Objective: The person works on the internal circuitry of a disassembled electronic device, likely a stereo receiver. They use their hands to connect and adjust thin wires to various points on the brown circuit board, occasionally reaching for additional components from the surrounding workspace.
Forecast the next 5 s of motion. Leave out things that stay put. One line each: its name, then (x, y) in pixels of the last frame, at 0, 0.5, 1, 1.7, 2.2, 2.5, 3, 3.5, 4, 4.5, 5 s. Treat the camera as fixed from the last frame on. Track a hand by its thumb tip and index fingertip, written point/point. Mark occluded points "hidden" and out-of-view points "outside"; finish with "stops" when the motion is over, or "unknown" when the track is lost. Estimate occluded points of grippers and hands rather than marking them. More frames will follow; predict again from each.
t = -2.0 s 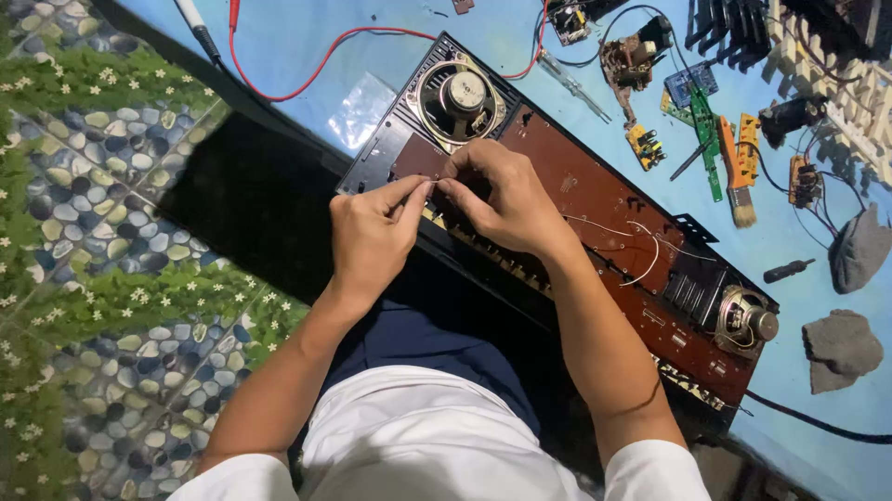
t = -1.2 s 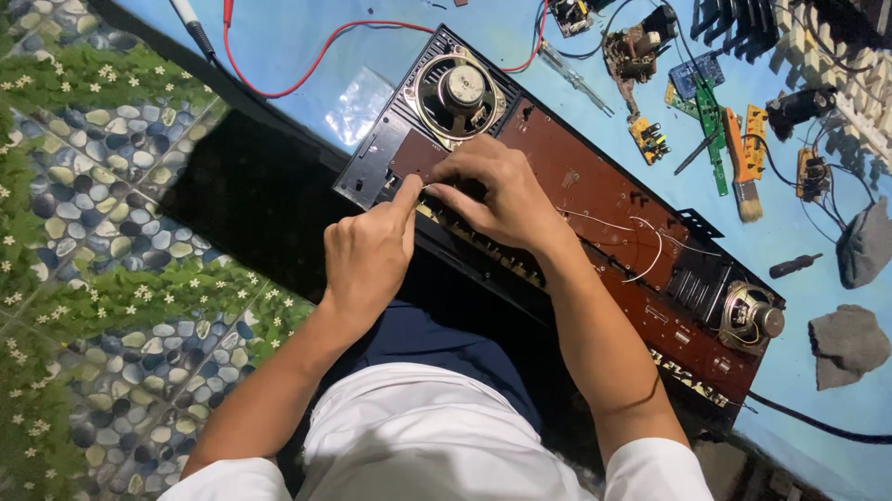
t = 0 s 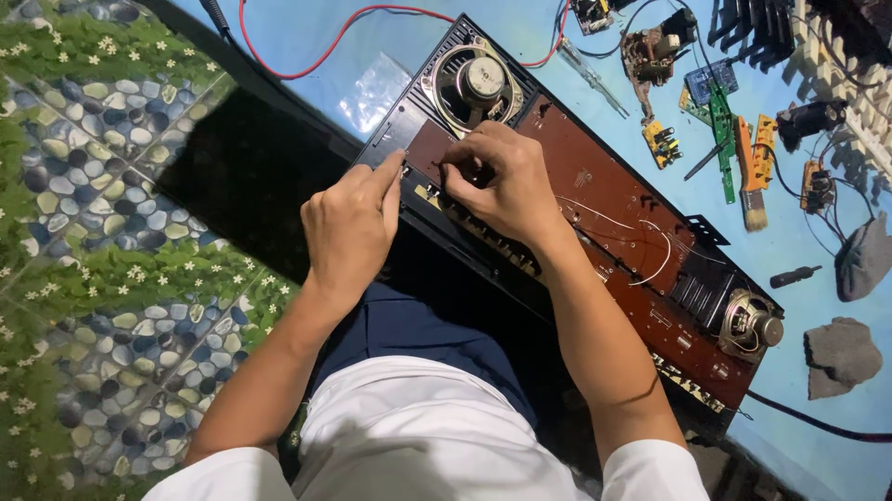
thin black wire: (440, 167) (437, 168) (430, 170) (432, 169) (431, 161) (435, 151) (435, 156) (429, 163) (425, 156) (430, 156) hidden
left hand: (398, 173)/(405, 158) (394, 174)/(402, 160) (394, 176)/(404, 161) (398, 174)/(409, 157) (429, 168)/(431, 155) (426, 170)/(433, 150) (427, 179)/(428, 152) (412, 179)/(396, 132) (413, 181)/(422, 153) (422, 175)/(423, 151) (421, 176)/(420, 150)
right hand: (444, 165)/(449, 161) (441, 164)/(444, 163) (434, 166)/(442, 165) (430, 170)/(449, 167) (440, 169)/(441, 162) (444, 165)/(437, 150) (441, 169)/(438, 156) (430, 165)/(434, 157) (433, 162)/(430, 153) (438, 164)/(434, 151) (428, 150)/(436, 142)

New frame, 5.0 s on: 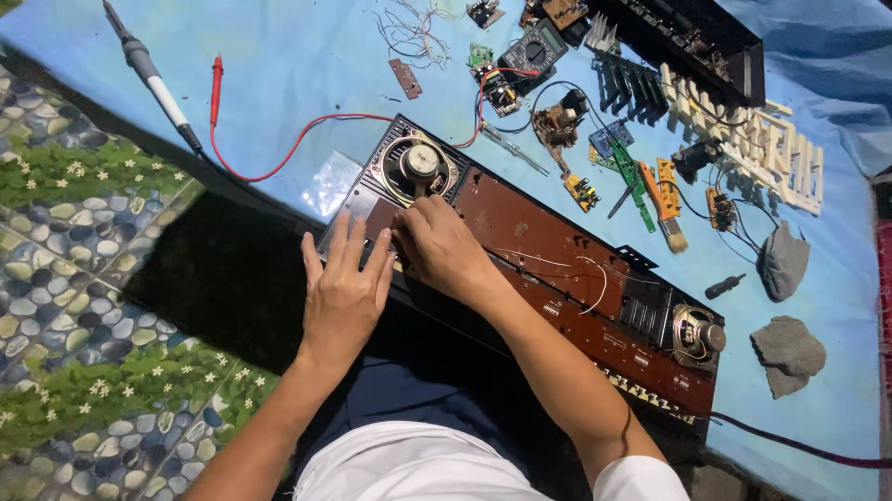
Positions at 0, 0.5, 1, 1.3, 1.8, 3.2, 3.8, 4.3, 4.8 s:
left hand: (393, 251)/(389, 230) (395, 254)/(388, 230) (392, 254)/(386, 230) (391, 251)/(385, 230) (389, 250)/(382, 227) (264, 297)/(271, 279) (282, 443)/(281, 444) (281, 423)/(274, 427) (284, 413)/(272, 424)
right hand: (396, 229)/(401, 222) (393, 228)/(403, 222) (391, 225)/(403, 221) (389, 227)/(401, 222) (386, 227)/(398, 220) (404, 237)/(404, 222) (403, 237)/(402, 224) (396, 247)/(397, 227) (394, 237)/(399, 215)

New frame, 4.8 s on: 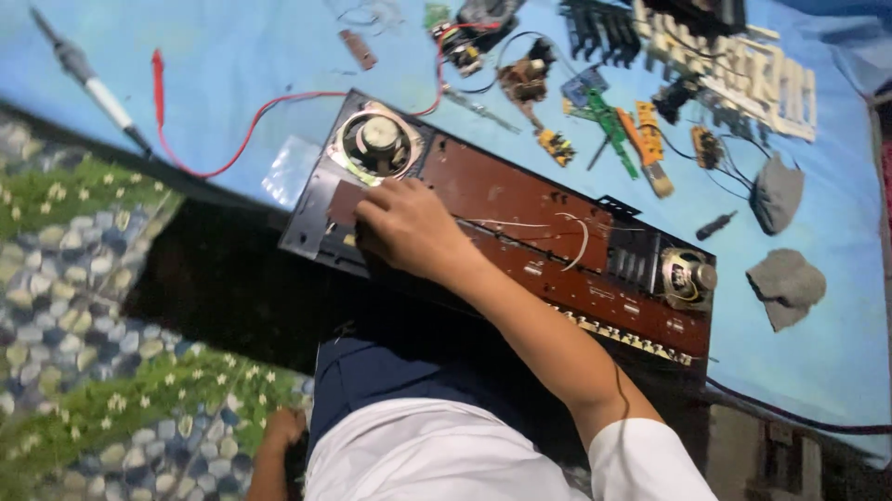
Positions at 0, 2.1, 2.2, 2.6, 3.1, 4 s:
short thin white wire: hidden hidden outside (458, 63) (558, 216) (573, 407)
right hand: (363, 232)/(364, 210) (428, 18)/outside outside outside (639, 207)/(627, 157) (563, 415)/(556, 411)

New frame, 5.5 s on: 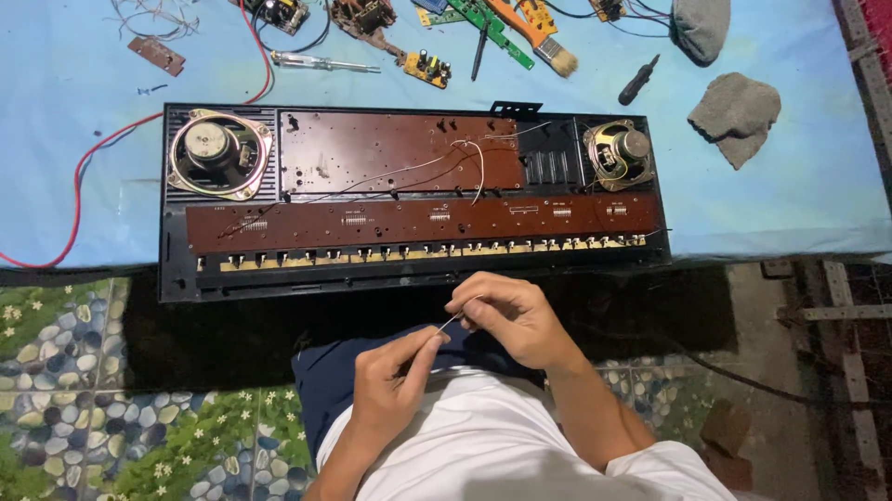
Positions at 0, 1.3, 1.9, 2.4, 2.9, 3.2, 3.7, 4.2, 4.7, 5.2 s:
short thin white wire: (452, 320) (440, 331) (519, 220) (552, 205) (549, 200) stops
left hand: (433, 347)/(440, 336) (419, 350)/(424, 337) (384, 345)/(387, 336) (411, 262)/(409, 251) (434, 248)/(436, 240) (435, 246)/(434, 240) (448, 252)/(449, 244) (525, 254)/(521, 221) (541, 257)/(517, 213) (540, 255)/(519, 210)
right hand: (468, 308)/(453, 311) (464, 329)/(456, 320) (540, 245)/(544, 231) (559, 202)/(568, 197) (554, 193)/(558, 192) (554, 190)/(557, 190) (554, 192)/(558, 193) (554, 192)/(561, 192) (550, 194)/(554, 194) (543, 200)/(550, 198)

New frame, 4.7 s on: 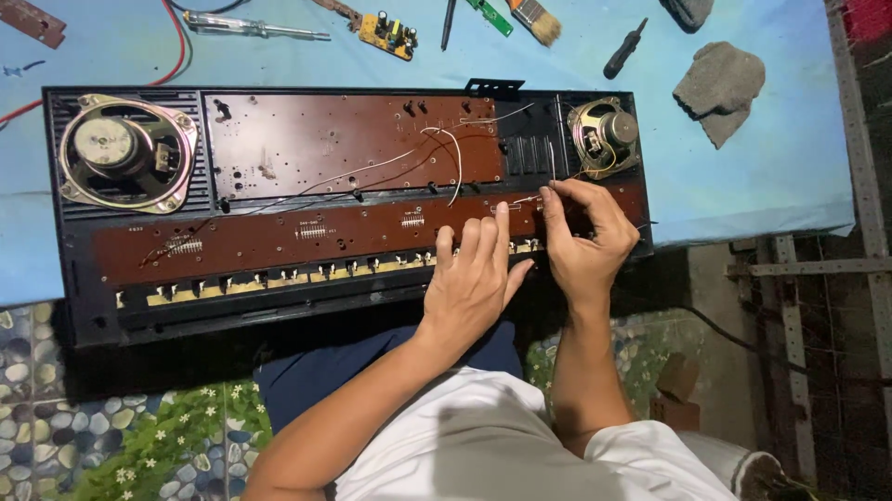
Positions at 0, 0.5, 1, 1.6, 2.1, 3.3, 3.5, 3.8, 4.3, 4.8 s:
short thin white wire: (545, 189) (545, 186) (548, 183) (522, 160) (507, 165) (491, 158) (487, 152) (487, 150) (484, 154) (507, 151)
right hand: (545, 187)/(550, 188) (536, 192)/(544, 190) (530, 194)/(538, 190) (521, 181)/(523, 179) (511, 177)/(513, 176) (486, 157)/(482, 143) (487, 154)/(482, 137) (487, 150)/(485, 137) (483, 154)/(480, 146) (509, 154)/(504, 147)

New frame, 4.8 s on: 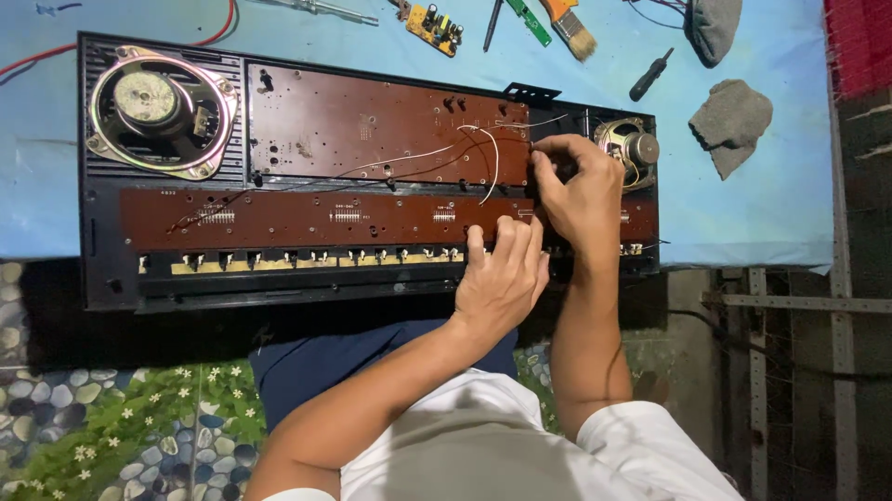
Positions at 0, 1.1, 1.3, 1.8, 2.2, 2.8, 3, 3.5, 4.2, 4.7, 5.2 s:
short thin white wire: (537, 156) (551, 175) (556, 165) (546, 159) (549, 159) (545, 156) (541, 153) (538, 152) (535, 153) (537, 151) (543, 180)
right hand: (538, 160)/(535, 152) (550, 155)/(545, 149) (540, 158)/(534, 151) (535, 150)/(533, 150) (536, 146)/(536, 150) (534, 144)/(533, 148) (531, 145)/(531, 149) (528, 147)/(530, 152) (527, 146)/(528, 150) (527, 144)/(528, 146) (542, 150)/(541, 141)

